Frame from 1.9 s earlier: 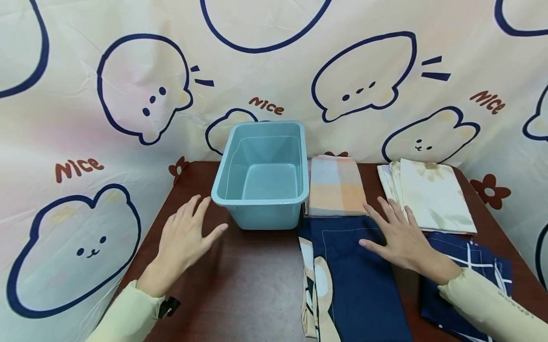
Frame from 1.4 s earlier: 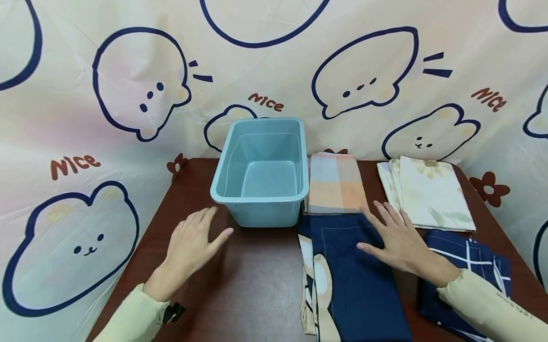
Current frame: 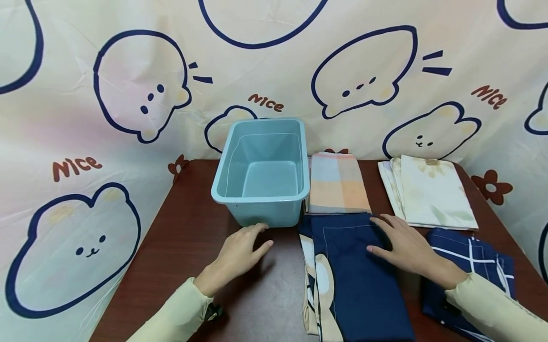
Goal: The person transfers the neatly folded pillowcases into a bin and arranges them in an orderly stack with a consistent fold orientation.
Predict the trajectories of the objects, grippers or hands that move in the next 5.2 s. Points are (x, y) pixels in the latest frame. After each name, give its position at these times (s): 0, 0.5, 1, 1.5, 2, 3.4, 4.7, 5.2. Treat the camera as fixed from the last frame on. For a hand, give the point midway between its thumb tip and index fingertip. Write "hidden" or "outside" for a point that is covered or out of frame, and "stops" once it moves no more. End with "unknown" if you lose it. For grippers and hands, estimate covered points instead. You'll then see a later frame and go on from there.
left hand: (265, 235) (282, 242) (294, 250) (299, 253) (298, 244) (319, 249) (323, 258) (327, 254)
right hand: (364, 233) (371, 235) (375, 238) (379, 244) (376, 247) (375, 253) (378, 246) (381, 246)

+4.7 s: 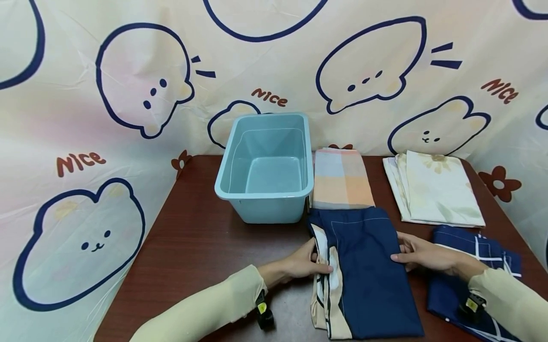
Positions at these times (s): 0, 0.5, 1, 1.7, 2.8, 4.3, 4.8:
navy pillowcase with cream print: (363, 268) (367, 266) (371, 260) (377, 247) (379, 221) (335, 195) (318, 188)
left hand: (327, 255) (331, 251) (335, 243) (339, 223) (331, 191) (292, 167) (279, 161)
right hand: (383, 244) (386, 244) (391, 238) (407, 221) (413, 191) (367, 164) (349, 160)

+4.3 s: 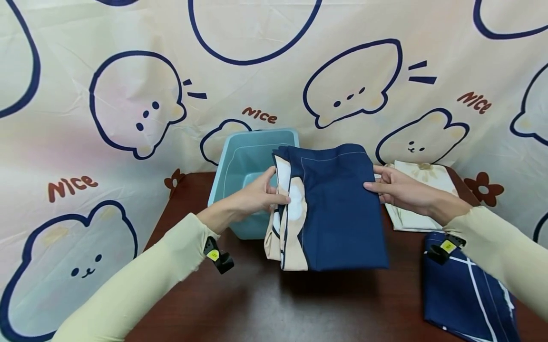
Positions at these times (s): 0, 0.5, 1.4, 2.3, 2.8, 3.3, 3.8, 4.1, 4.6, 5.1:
navy pillowcase with cream print: (326, 206) (309, 199) (279, 186) (261, 162) (255, 155) (257, 165) (259, 170) (258, 171) stops
left hand: (283, 180) (270, 175) (241, 163) (225, 143) (220, 136) (223, 146) (225, 153) (226, 155) (225, 158) (229, 162)
right hand: (355, 175) (337, 172) (311, 159) (293, 134) (287, 131) (286, 142) (283, 147) (282, 148) (283, 149) (283, 152)

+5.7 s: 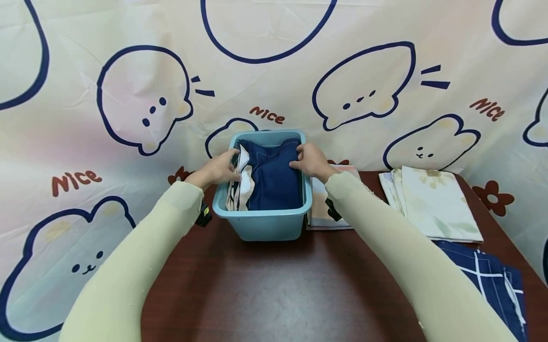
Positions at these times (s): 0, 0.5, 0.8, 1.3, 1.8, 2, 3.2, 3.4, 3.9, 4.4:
left hand: (235, 164) (237, 169) (238, 169) (234, 164) (234, 173) (239, 178) (287, 224) (299, 233) (324, 240) (331, 218)
right hand: (288, 155) (285, 157) (284, 157) (289, 157) (302, 166) (305, 173) (346, 210) (354, 212) (366, 211) (365, 206)

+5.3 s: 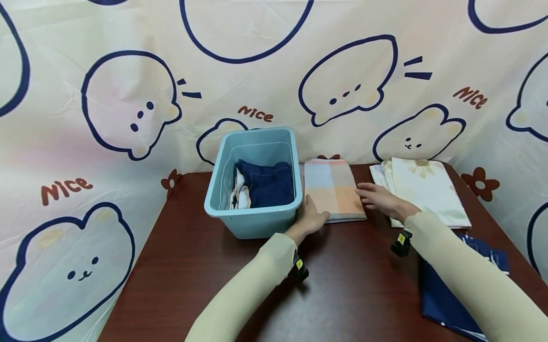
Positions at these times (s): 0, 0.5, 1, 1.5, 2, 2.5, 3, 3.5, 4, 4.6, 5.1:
pastel plaid pillowcase: (332, 190) (333, 191) (338, 199) (343, 203) (349, 215) (352, 227) (353, 235) (356, 240) (358, 247) (364, 246) (368, 241)
left hand: (311, 202) (308, 201) (312, 204) (309, 201) (318, 212) (319, 216) (317, 223) (318, 228) (320, 231) (326, 233) (331, 229)
right hand: (352, 187) (354, 189) (354, 199) (358, 203) (360, 207) (365, 216) (367, 222) (370, 223) (373, 229) (378, 228) (383, 226)

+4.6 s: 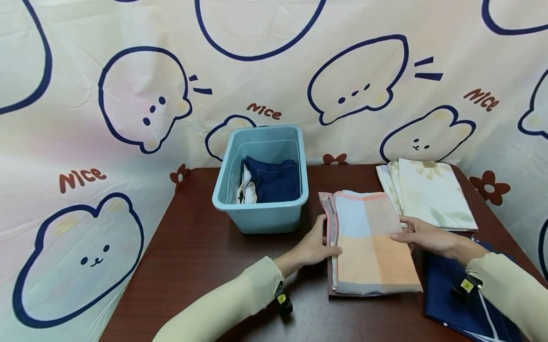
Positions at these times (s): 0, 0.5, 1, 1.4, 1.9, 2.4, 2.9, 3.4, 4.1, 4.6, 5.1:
pastel plaid pillowcase: (370, 240) (375, 235) (377, 226) (373, 218) (360, 212) (348, 210) (335, 206) (324, 203) (307, 196) (297, 190) (290, 184)
left hand: (331, 230) (336, 227) (338, 217) (332, 208) (315, 199) (304, 198) (292, 194) (279, 191) (264, 184) (257, 178) (251, 172)
right hand: (383, 228) (388, 225) (392, 214) (392, 202) (386, 192) (377, 191) (359, 188) (344, 185) (329, 179) (321, 173) (314, 169)

